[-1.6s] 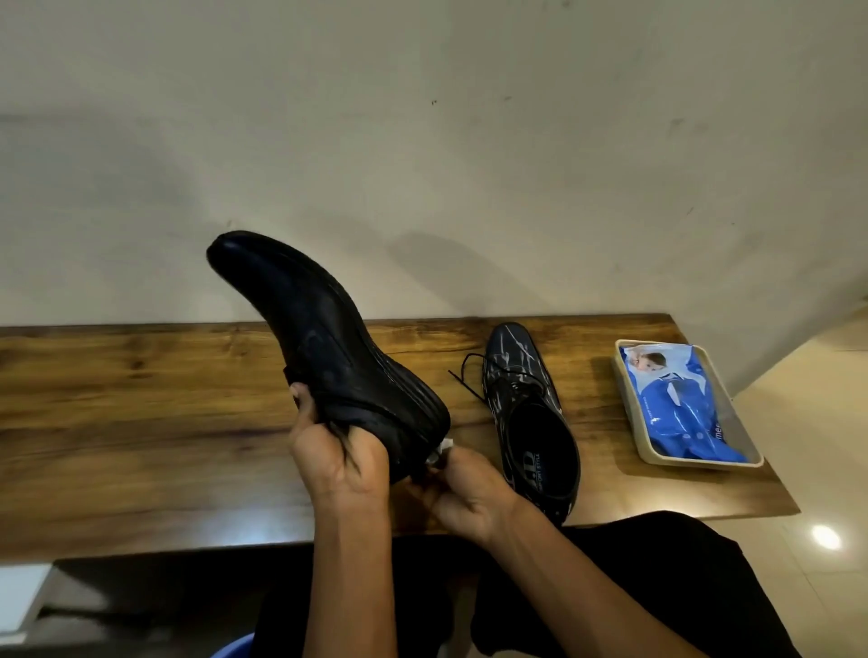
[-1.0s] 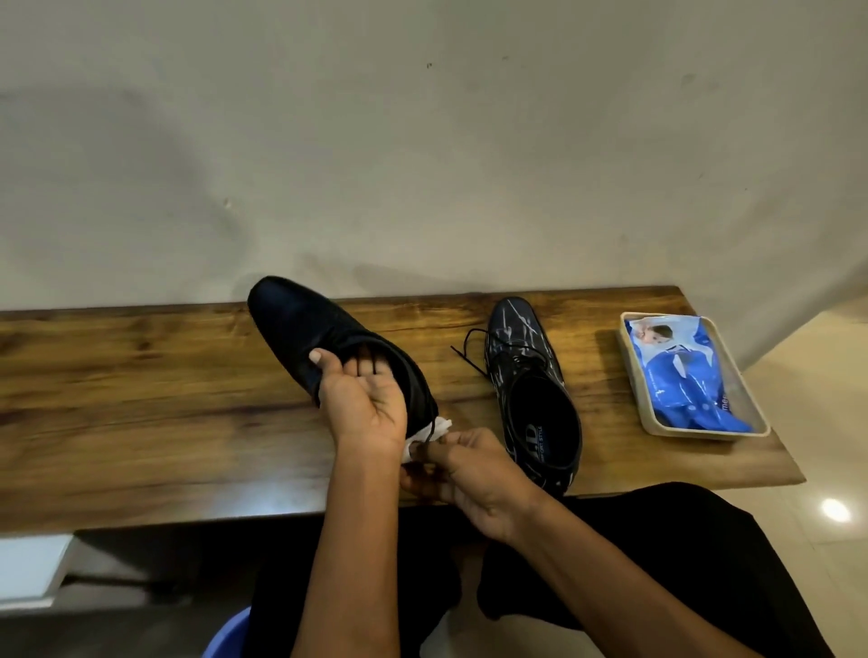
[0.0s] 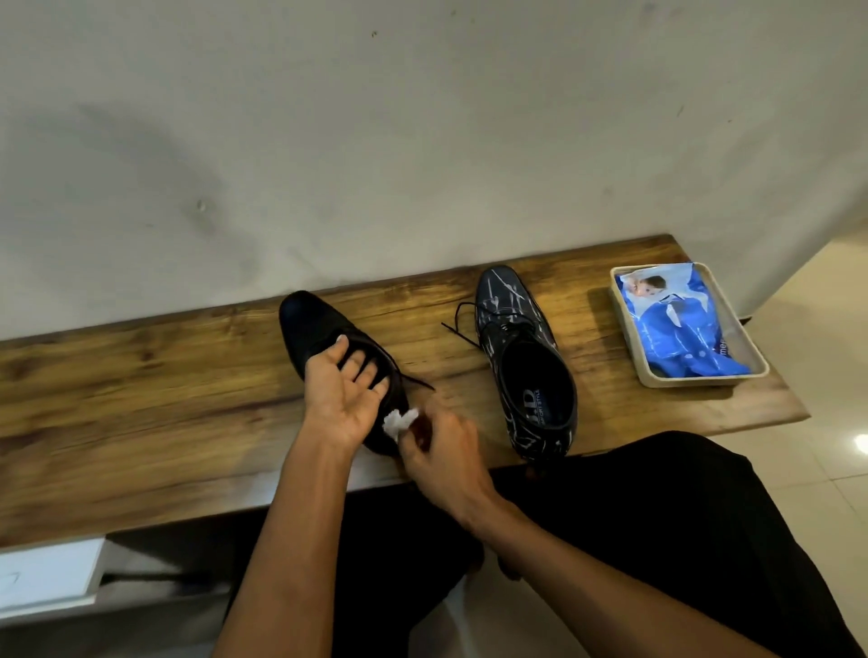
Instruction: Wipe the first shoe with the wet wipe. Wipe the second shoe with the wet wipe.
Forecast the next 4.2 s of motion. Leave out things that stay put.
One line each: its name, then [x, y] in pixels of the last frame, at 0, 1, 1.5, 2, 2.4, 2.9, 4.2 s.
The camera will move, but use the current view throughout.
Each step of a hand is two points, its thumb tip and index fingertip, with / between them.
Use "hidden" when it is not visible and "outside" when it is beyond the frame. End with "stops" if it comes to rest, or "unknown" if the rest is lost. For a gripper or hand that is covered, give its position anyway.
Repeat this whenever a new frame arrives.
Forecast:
plain black dress shoe: [339, 360] [325, 376] stops
black dress shoe with white streaks: [525, 360] [523, 349] [524, 345] [490, 332] [455, 323] [424, 310] [431, 309]
white wet wipe: [399, 422] [574, 287] [573, 298] [551, 214] [467, 230] [448, 198] [418, 275]
left hand: [353, 340]/[361, 350] [578, 349]/[570, 363] [517, 298]/[559, 300] [440, 302]/[500, 291] [396, 289]/[467, 270] [327, 294]/[414, 264] [359, 291]/[462, 274]
right hand: [403, 429]/[402, 428] [587, 284]/[589, 278] [585, 293]/[584, 286] [568, 238]/[566, 222] [500, 269]/[489, 245] [490, 234]/[471, 200] [445, 319]/[423, 290]

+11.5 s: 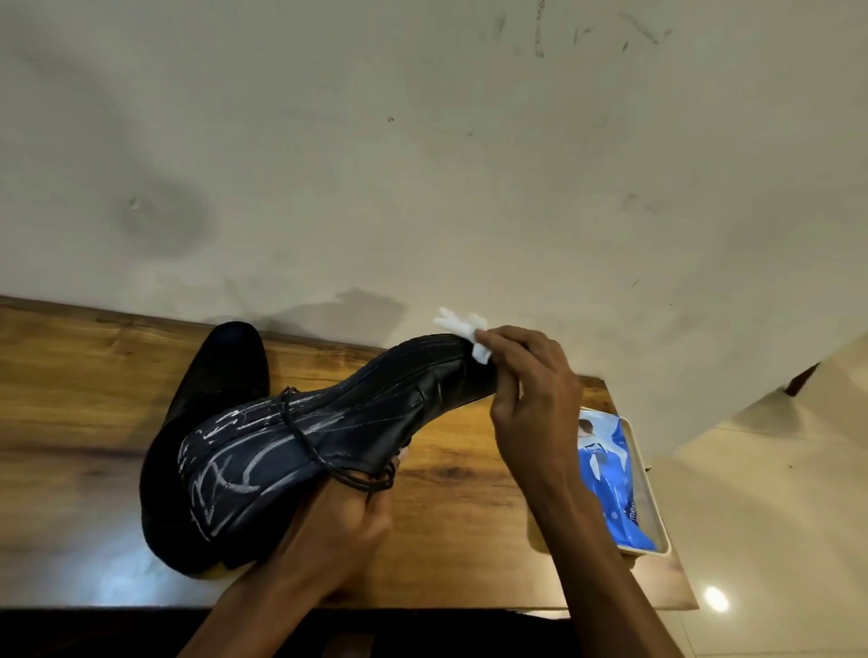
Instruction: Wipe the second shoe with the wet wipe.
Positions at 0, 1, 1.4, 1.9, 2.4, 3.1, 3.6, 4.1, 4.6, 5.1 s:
black dress shoe with white streaks: [332, 437] [360, 420] [364, 421] [365, 436] [380, 423] [375, 434] [388, 448] [365, 425] [376, 425] [369, 415]
white wet wipe: [467, 332] [440, 332] [467, 310] [449, 316] [471, 329] [443, 338] [448, 300] [392, 383] [420, 318] [391, 339]
left hand: [401, 464]/[423, 440] [393, 427]/[373, 409] [334, 387]/[396, 371] [353, 387]/[422, 382] [343, 381]/[395, 374] [311, 378]/[373, 382] [329, 384]/[395, 396] [296, 367]/[372, 377] [307, 371]/[385, 379] [286, 367]/[383, 371]
right hand: [506, 358]/[487, 330] [455, 384]/[449, 351] [482, 358]/[475, 329] [487, 347]/[473, 319] [482, 375]/[477, 350] [465, 383]/[464, 343] [499, 317]/[477, 273] [430, 428]/[414, 385] [458, 358]/[445, 322] [427, 375]/[414, 340]

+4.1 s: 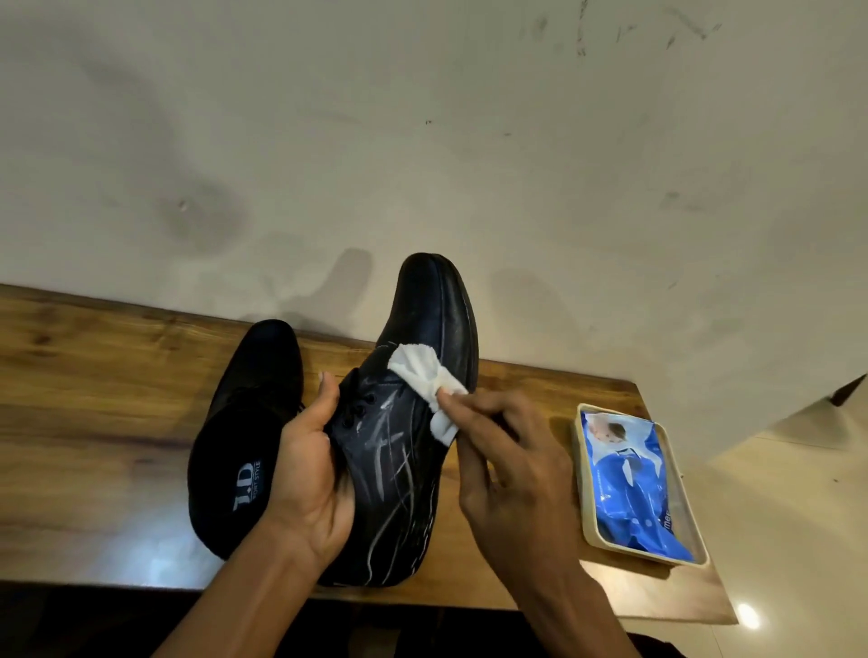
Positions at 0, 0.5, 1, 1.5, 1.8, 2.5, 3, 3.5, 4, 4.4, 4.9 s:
black dress shoe with white streaks: [401, 423] [411, 424] [405, 413] [399, 405] [402, 416] [395, 423] [384, 425] [376, 408] [397, 434] [375, 409] [382, 394]
white wet wipe: [429, 383] [455, 319] [426, 339] [383, 383] [391, 365] [409, 341] [371, 377] [388, 402] [430, 301] [409, 398] [417, 394]
left hand: [336, 365]/[408, 376] [346, 369]/[420, 378] [326, 364]/[418, 370] [326, 360]/[420, 367] [344, 368]/[430, 369] [356, 369]/[412, 361] [338, 366]/[393, 355] [335, 366]/[403, 369] [360, 381]/[410, 385] [334, 365]/[398, 369] [348, 353]/[399, 357]
right hand: [466, 428]/[451, 385] [493, 358]/[480, 323] [461, 376]/[449, 340] [402, 417]/[382, 380] [418, 399]/[399, 365] [447, 372]/[432, 343] [408, 410]/[393, 382] [409, 444]/[393, 415] [472, 334]/[457, 307] [434, 439]/[411, 419] [436, 433]/[423, 408]

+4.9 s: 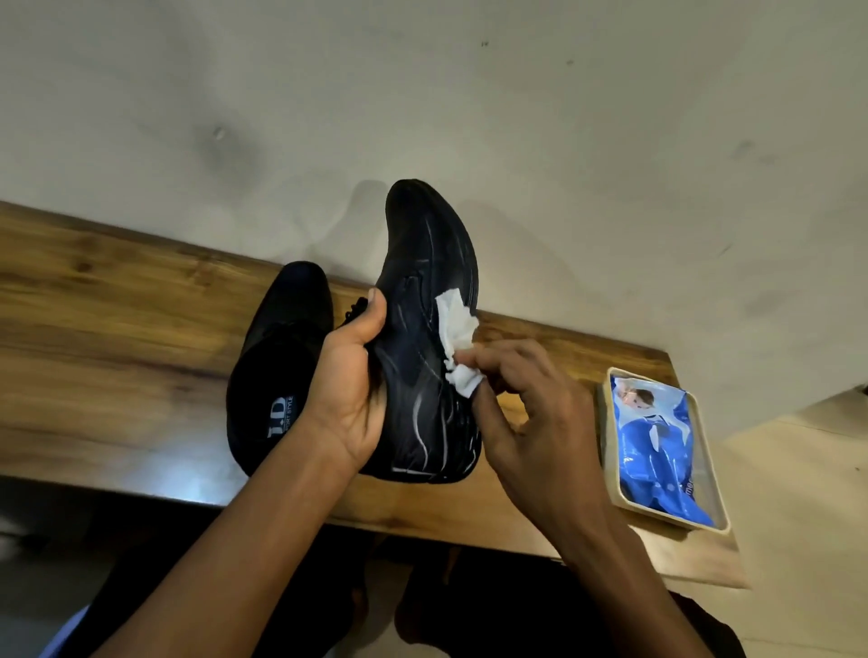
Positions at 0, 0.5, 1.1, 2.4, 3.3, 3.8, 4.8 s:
black dress shoe with white streaks: [420, 336] [434, 329] [433, 327] [418, 337] [427, 332] [404, 339] [432, 355]
white wet wipe: [458, 336] [409, 356] [404, 364] [448, 358] [407, 354] [441, 353] [500, 409]
left hand: [390, 291]/[438, 301] [385, 289]/[441, 301] [375, 292]/[452, 310] [404, 310]/[431, 310] [407, 322]/[437, 317] [389, 306]/[411, 303] [417, 307]/[435, 307]
right hand: [475, 377]/[464, 351] [436, 400]/[415, 364] [429, 412]/[410, 372] [475, 385]/[465, 371] [441, 390]/[426, 368] [456, 396]/[445, 375] [495, 412]/[487, 404]

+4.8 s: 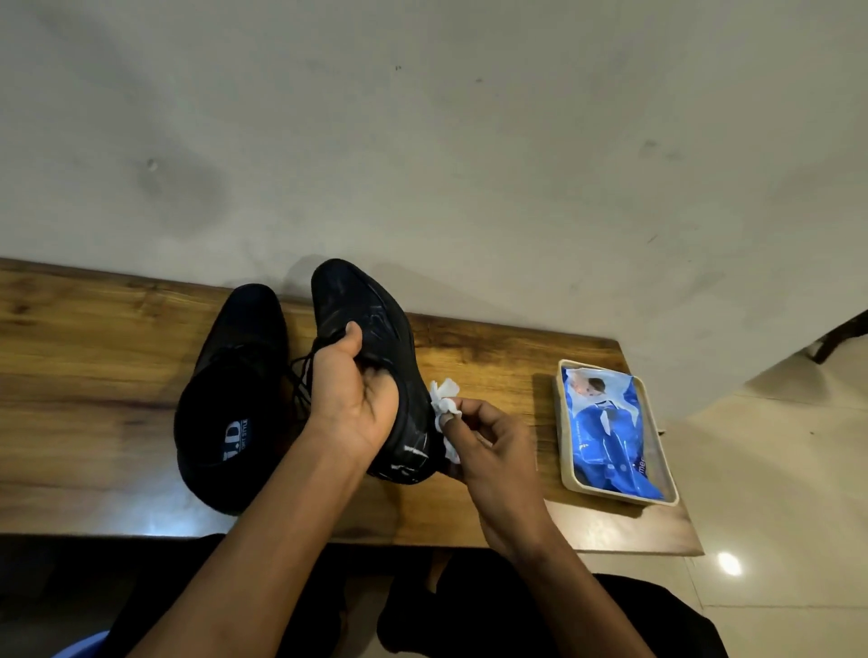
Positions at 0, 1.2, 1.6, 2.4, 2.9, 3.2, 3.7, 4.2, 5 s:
black dress shoe with white streaks: [380, 364] [387, 337] [371, 347] [421, 373] [419, 358] [426, 338] [430, 325] [421, 317] [392, 330]
white wet wipe: [446, 410] [444, 366] [414, 368] [477, 330] [463, 326] [414, 346] [407, 335] [390, 313] [434, 271]
left hand: [359, 319]/[380, 317] [414, 340]/[412, 323] [399, 360]/[405, 350] [417, 345]/[441, 342] [413, 341]/[436, 329] [407, 340]/[432, 338] [389, 319]/[420, 308] [370, 318]/[416, 318] [368, 304]/[414, 295]
right hand: [441, 413]/[434, 406] [457, 402]/[446, 378] [437, 406]/[422, 375] [496, 356]/[487, 332] [500, 355]/[484, 325] [428, 395]/[413, 355] [412, 382]/[401, 349] [407, 358]/[400, 323] [464, 323]/[464, 265]

